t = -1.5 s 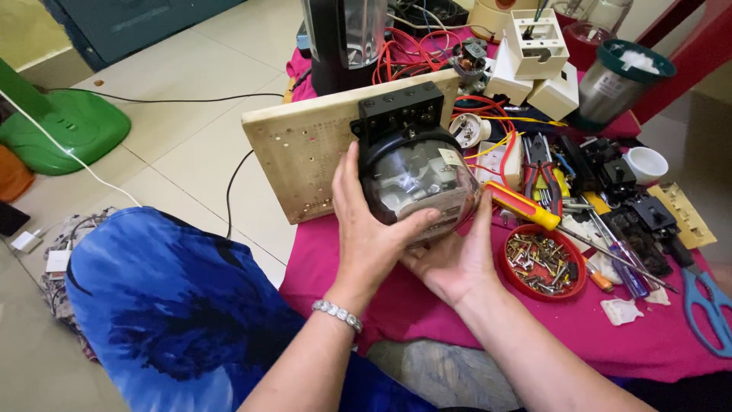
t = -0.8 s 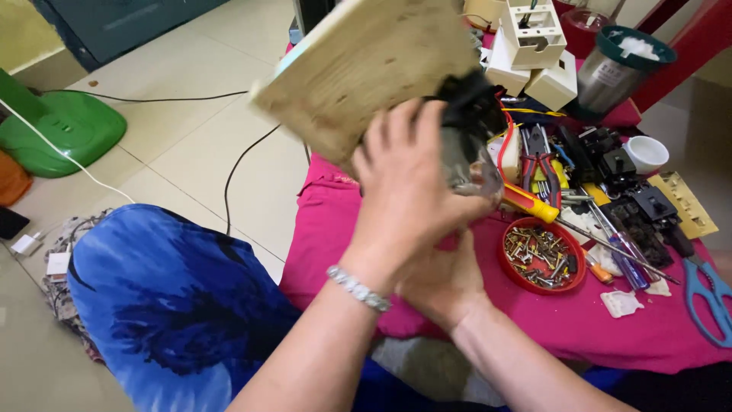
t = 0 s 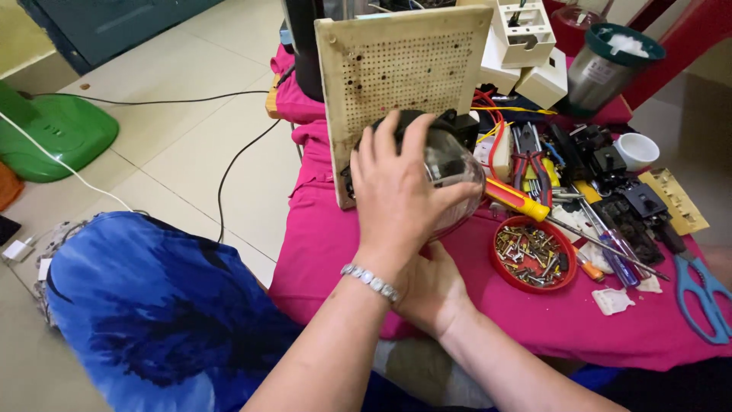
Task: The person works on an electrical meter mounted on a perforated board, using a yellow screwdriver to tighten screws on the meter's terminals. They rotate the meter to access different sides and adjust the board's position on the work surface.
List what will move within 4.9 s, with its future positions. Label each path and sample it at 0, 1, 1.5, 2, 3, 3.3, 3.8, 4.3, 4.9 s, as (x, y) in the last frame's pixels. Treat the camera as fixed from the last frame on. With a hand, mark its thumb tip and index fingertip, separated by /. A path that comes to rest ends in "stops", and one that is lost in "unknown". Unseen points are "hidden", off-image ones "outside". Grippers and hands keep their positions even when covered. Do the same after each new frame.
electric meter mounted on perforated board: (409, 128) (425, 138) (421, 137) (424, 135) (424, 133) (425, 132) (428, 132) (424, 128) (426, 126)
long yellow and red screwdriver: (538, 212) (536, 204) (567, 208) (574, 280) (547, 306) (544, 304) (539, 304) (537, 302) (539, 298)
left hand: (478, 192)/(427, 116) (459, 229)/(437, 163) (455, 227)/(433, 162) stops
right hand: (422, 233)/(392, 233) (517, 206)/(535, 191) (555, 220)/(554, 197) (554, 313)/(561, 239) (534, 337)/(535, 281) (531, 334)/(533, 288) (547, 315)/(529, 305) (544, 315)/(519, 326) (529, 323)/(520, 308)

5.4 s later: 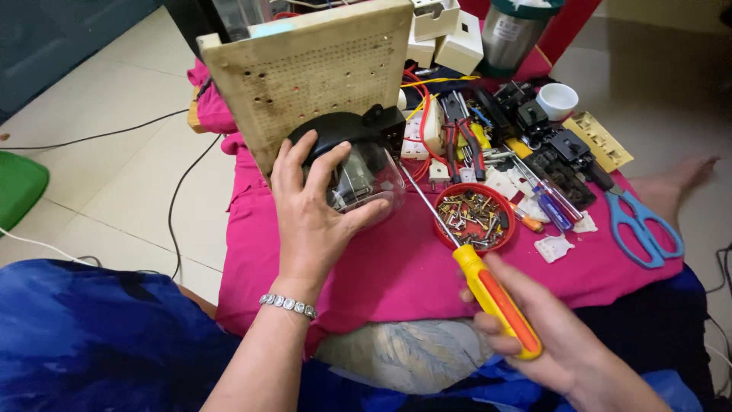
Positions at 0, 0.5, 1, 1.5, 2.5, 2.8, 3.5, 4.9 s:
electric meter mounted on perforated board: (327, 119) (326, 120) (328, 123) (328, 123) (326, 122) (324, 121) (332, 129) (339, 132)
long yellow and red screwdriver: (469, 261) (470, 261) (477, 260) (476, 261) (478, 255) (484, 261) (462, 263) (429, 195)
left hand: (382, 205)/(345, 150) (381, 207)/(343, 150) (381, 209)/(343, 152) (382, 209)/(343, 153) (383, 208)/(344, 154) (383, 202)/(342, 149) (390, 209)/(356, 152) (243, 170)/(229, 153)
right hand: (495, 258)/(465, 296) (503, 263)/(455, 269) (492, 256)/(466, 267) (474, 278)/(480, 252) (499, 249)/(453, 257) (487, 261)/(457, 269) (452, 275)/(439, 266) (398, 197)/(411, 190)

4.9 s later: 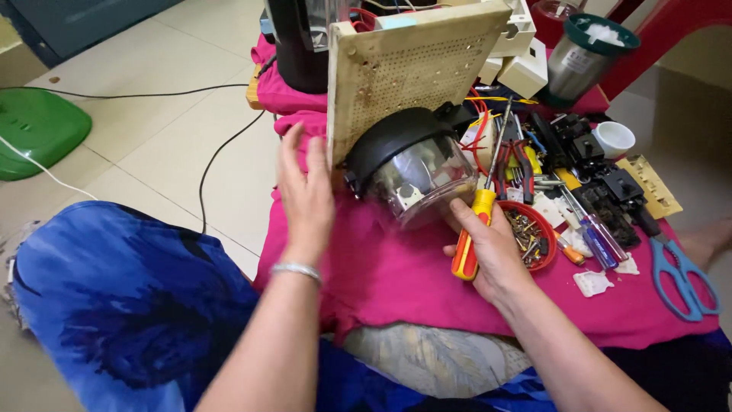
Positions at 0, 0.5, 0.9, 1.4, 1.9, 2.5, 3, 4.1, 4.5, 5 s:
long yellow and red screwdriver: (483, 204) (502, 185) (501, 200) (468, 323) (464, 317) (457, 318) (451, 317) (448, 320) (456, 313) (436, 328)
left hand: (318, 145)/(304, 126) (352, 141)/(348, 128) (358, 160)/(355, 156) (353, 159)/(354, 158) (354, 159)/(356, 159) (354, 160)/(356, 159) (357, 161)/(351, 153) (362, 158)/(355, 156) stops
right hand: (453, 199)/(464, 195) (472, 183)/(485, 181) (469, 204)/(486, 203) (470, 363)/(464, 304) (469, 349)/(465, 306) (458, 345)/(452, 300) (480, 316)/(443, 341) (461, 309)/(428, 332) (443, 323)/(461, 327) (425, 295)/(412, 316)

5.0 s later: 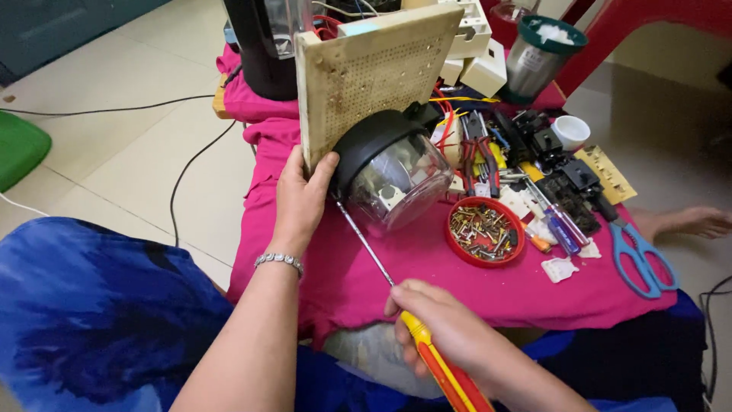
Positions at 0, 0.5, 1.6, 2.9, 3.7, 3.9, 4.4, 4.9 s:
long yellow and red screwdriver: (413, 320) (419, 315) (417, 325) (429, 309) (431, 312) (428, 311) (417, 323) (424, 308)
right hand: (399, 290)/(389, 312) (401, 276)/(404, 302) (397, 319)/(389, 307) (406, 313)/(430, 340) (407, 315)/(425, 342) (406, 313)/(422, 341) (414, 299)/(407, 343) (405, 308)/(436, 334)

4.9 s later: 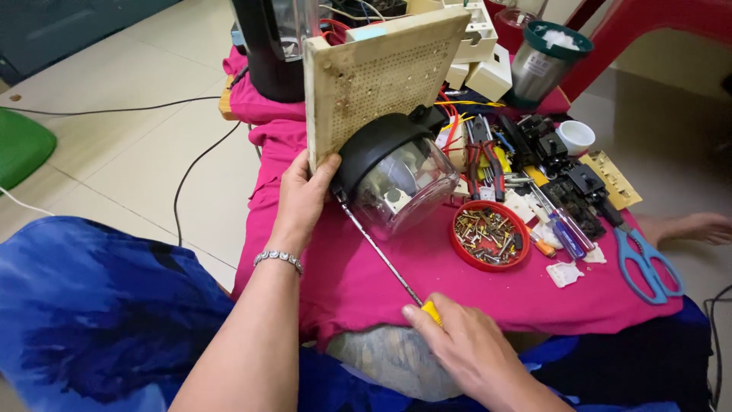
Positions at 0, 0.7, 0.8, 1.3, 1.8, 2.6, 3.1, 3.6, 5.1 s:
long yellow and red screwdriver: (429, 310) (421, 319) (422, 317) (420, 322) (419, 321) (416, 320) (415, 318) (418, 315) (422, 312)
right hand: (409, 310)/(440, 337) (403, 322)/(406, 338) (409, 318)/(409, 339) (427, 297)/(403, 332) (418, 326)/(404, 319) (406, 339)/(405, 340) (430, 302)/(397, 330) (416, 321)/(409, 331) (408, 313)/(412, 337)

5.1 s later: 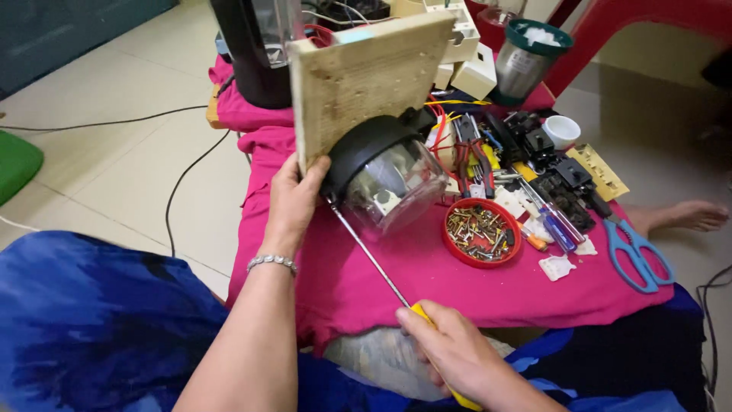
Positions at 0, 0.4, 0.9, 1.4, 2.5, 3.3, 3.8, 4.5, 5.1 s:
long yellow and red screwdriver: (417, 314) (411, 325) (412, 317) (414, 317) (412, 321) (424, 321) (538, 225) (499, 192) (499, 192)
left hand: (322, 164)/(324, 158) (325, 165)/(327, 160) (324, 164)/(326, 156) (324, 163)/(327, 156) (325, 165)/(326, 161) (326, 167)/(328, 161) (320, 163)/(323, 152) (323, 157)/(325, 154) (298, 138)/(304, 141)
right hand: (404, 315)/(409, 339) (419, 300)/(391, 338) (398, 312)/(403, 346) (423, 287)/(417, 333) (402, 288)/(404, 330) (405, 285)/(402, 327) (527, 224)/(535, 201) (458, 206)/(452, 162) (392, 196)/(414, 165)

